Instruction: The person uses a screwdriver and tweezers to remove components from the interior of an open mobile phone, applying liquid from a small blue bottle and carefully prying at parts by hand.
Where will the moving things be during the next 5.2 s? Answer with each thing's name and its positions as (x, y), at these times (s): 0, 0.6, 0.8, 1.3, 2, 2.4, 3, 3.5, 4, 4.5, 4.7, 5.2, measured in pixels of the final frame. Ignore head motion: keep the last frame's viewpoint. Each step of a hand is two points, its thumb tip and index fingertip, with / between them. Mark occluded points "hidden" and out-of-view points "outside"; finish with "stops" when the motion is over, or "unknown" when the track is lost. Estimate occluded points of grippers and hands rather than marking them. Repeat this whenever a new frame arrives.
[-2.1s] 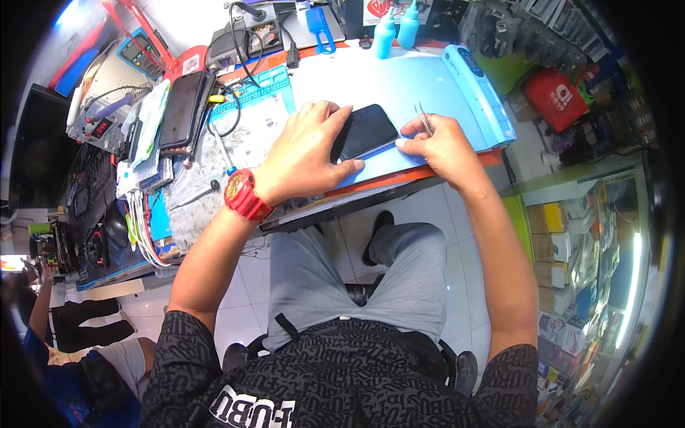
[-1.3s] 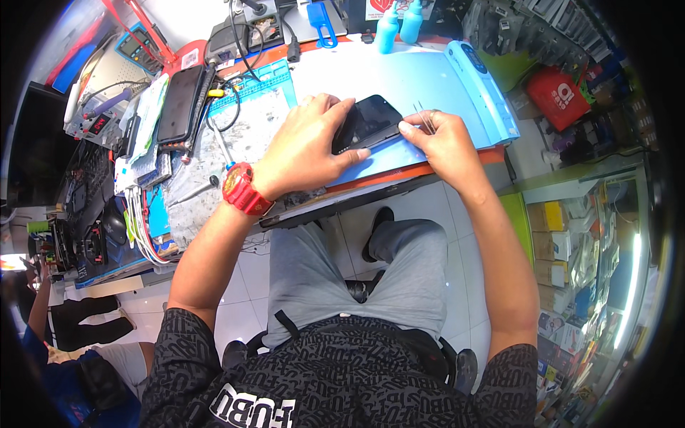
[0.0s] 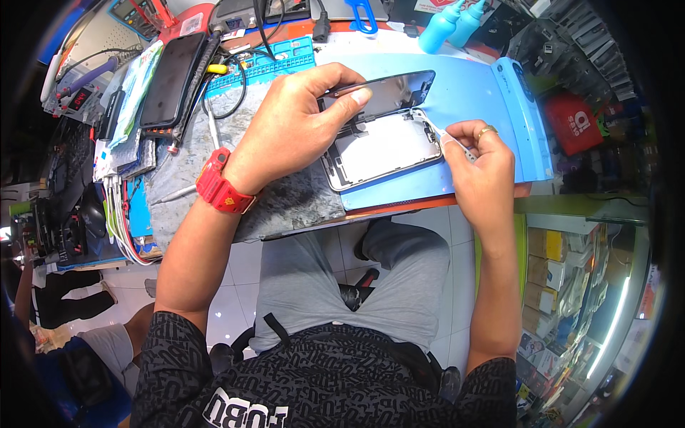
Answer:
curved metal tweezers: (447, 139) (442, 136) (442, 135) (441, 135) (441, 133) (442, 134) (440, 133) (475, 116) (474, 111) (426, 156) (405, 153) (392, 159)
tiny metal bracket: hidden hidden hidden hidden hidden hidden (417, 112) (449, 100) stops
right hand: (450, 140)/(450, 135) (445, 137)/(447, 133) (445, 138)/(445, 135) (445, 137)/(445, 134) (445, 135)/(445, 131) (443, 135)/(447, 132) (445, 134)/(447, 130) (479, 119)/(481, 118) (477, 113)/(479, 110) (430, 159)/(432, 152) (409, 165)/(414, 150) (401, 175)/(400, 159)

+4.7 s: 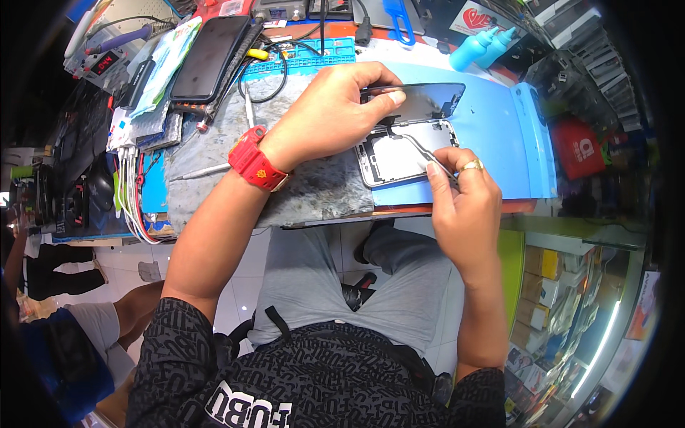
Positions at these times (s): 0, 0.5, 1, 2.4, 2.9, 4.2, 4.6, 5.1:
curved metal tweezers: (432, 159) (420, 164) (424, 161) (474, 159) (465, 148) (461, 146) (461, 144) (429, 150)
small oblong metal bracket: hidden hidden (391, 132) (475, 119) stops
right hand: (436, 170)/(441, 158) (425, 179)/(427, 164) (430, 176)/(431, 162) (477, 164)/(478, 159) (470, 156)/(472, 149) (467, 150)/(468, 144) (469, 151)/(470, 145) (444, 163)/(447, 151)

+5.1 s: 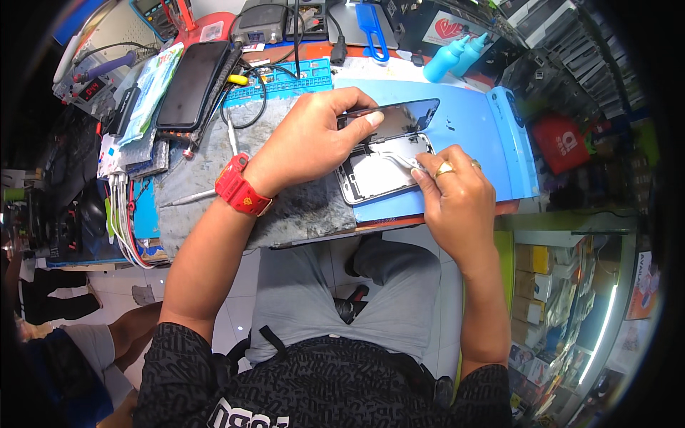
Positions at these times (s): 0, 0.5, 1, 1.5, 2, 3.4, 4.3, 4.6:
black phone display panel: (392, 120) (392, 119) (391, 119) (391, 120) (390, 119) (363, 97) (354, 92) (327, 156)
curved metal tweezers: (407, 164) (401, 162) (402, 162) (402, 162) (400, 162) (482, 164) (478, 152) (485, 160)
left hand: (377, 121)/(369, 117) (377, 120)/(369, 116) (377, 119)/(369, 115) (378, 119)/(371, 116) (377, 121)/(369, 116) (343, 92)/(340, 89) (335, 84)/(335, 89) (300, 159)/(302, 153)
right hand: (422, 175)/(424, 163) (427, 176)/(419, 163) (419, 172)/(418, 159) (417, 172)/(419, 159) (423, 177)/(417, 160) (477, 167)/(482, 162) (469, 160)/(479, 143) (411, 198)/(399, 137)

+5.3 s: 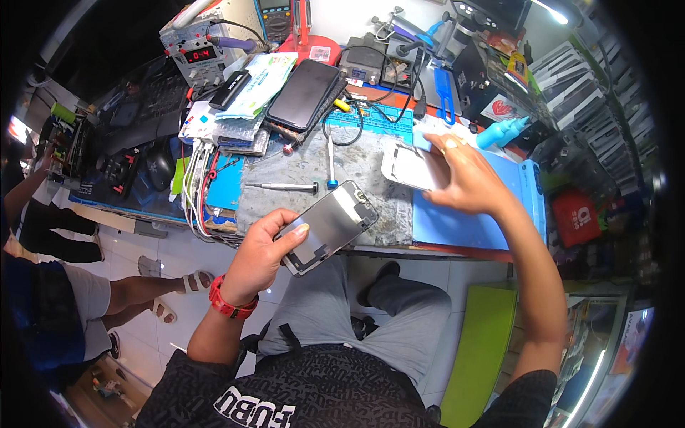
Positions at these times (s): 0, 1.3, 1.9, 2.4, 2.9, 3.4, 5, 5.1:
black phone display panel: (325, 227) (409, 212) (410, 213) stops
open silver phone body: (423, 169) (375, 130) stops
small blue squeeze bottle: (496, 135) (495, 129) (497, 216) (472, 237) (474, 236) hidden (484, 248) (476, 243)
left hand: (303, 228)/(309, 227) (400, 208)/(394, 199) (399, 210)/(394, 199) (400, 213)/(394, 201) (401, 211)/(396, 200) (400, 209)/(395, 197) (400, 216)/(398, 201) (403, 216)/(400, 201)
right hand: (433, 193)/(430, 137) (478, 130)/(500, 129) (492, 224)/(502, 203) (475, 253)/(478, 227) (481, 252)/(481, 228) unknown

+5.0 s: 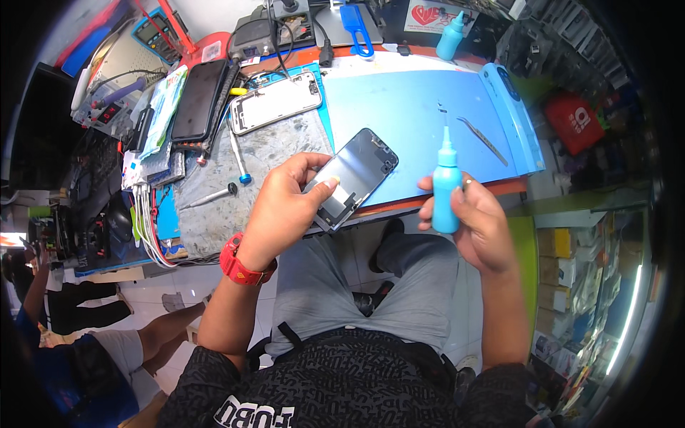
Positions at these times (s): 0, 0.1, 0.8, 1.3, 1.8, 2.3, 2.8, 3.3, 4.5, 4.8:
black phone display panel: (351, 179) (352, 179) (350, 175) (355, 259) (369, 289) (373, 291) (377, 297) stops
small blue squeeze bottle: (446, 193) (432, 189) (441, 180) (482, 131) (481, 142) stops
left hand: (335, 183)/(332, 167) (337, 183)/(332, 166) (330, 180)/(329, 168) (348, 282)/(346, 249) (366, 313)/(365, 286) (370, 313)/(367, 287) (369, 316)/(370, 290) (371, 321)/(373, 295) (372, 313)/(377, 290) (373, 303)/(386, 281)
right hand: (455, 185)/(432, 176) (444, 179)/(420, 170) (453, 174)/(435, 160) (469, 137)/(492, 118) (458, 215)/(461, 201) (401, 281)/(391, 265) (415, 275)/(408, 265) (416, 274)/(400, 262) stops

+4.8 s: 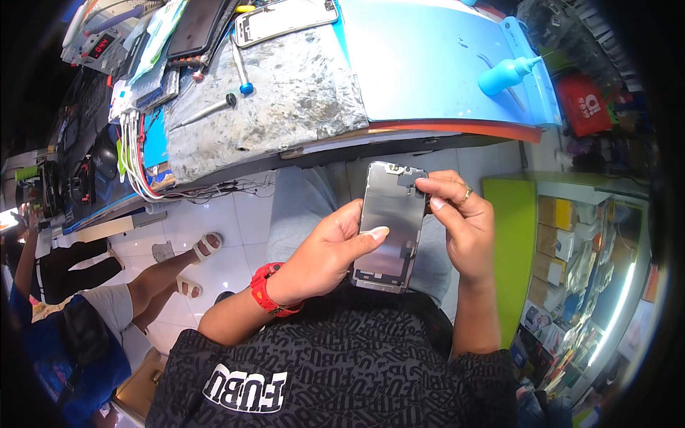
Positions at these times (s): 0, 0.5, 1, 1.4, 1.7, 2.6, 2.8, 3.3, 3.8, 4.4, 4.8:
black phone display panel: (390, 226) (380, 211) (370, 211) (376, 220) (377, 223) (378, 219) (378, 218) (380, 218) stops
small blue squeeze bottle: (505, 76) (505, 76) (518, 95) (479, 192) (468, 207) (461, 213) (462, 212) (456, 210) stops
left hand: (385, 231)/(398, 210) (375, 215)/(391, 197) (366, 213)/(382, 192) (372, 222)/(389, 197) stops
right hand: (435, 201)/(419, 187) (500, 99)/(532, 90) (495, 91)/(516, 81) (463, 206)/(481, 160) (456, 222)/(469, 182) (464, 230)/(469, 191) stops

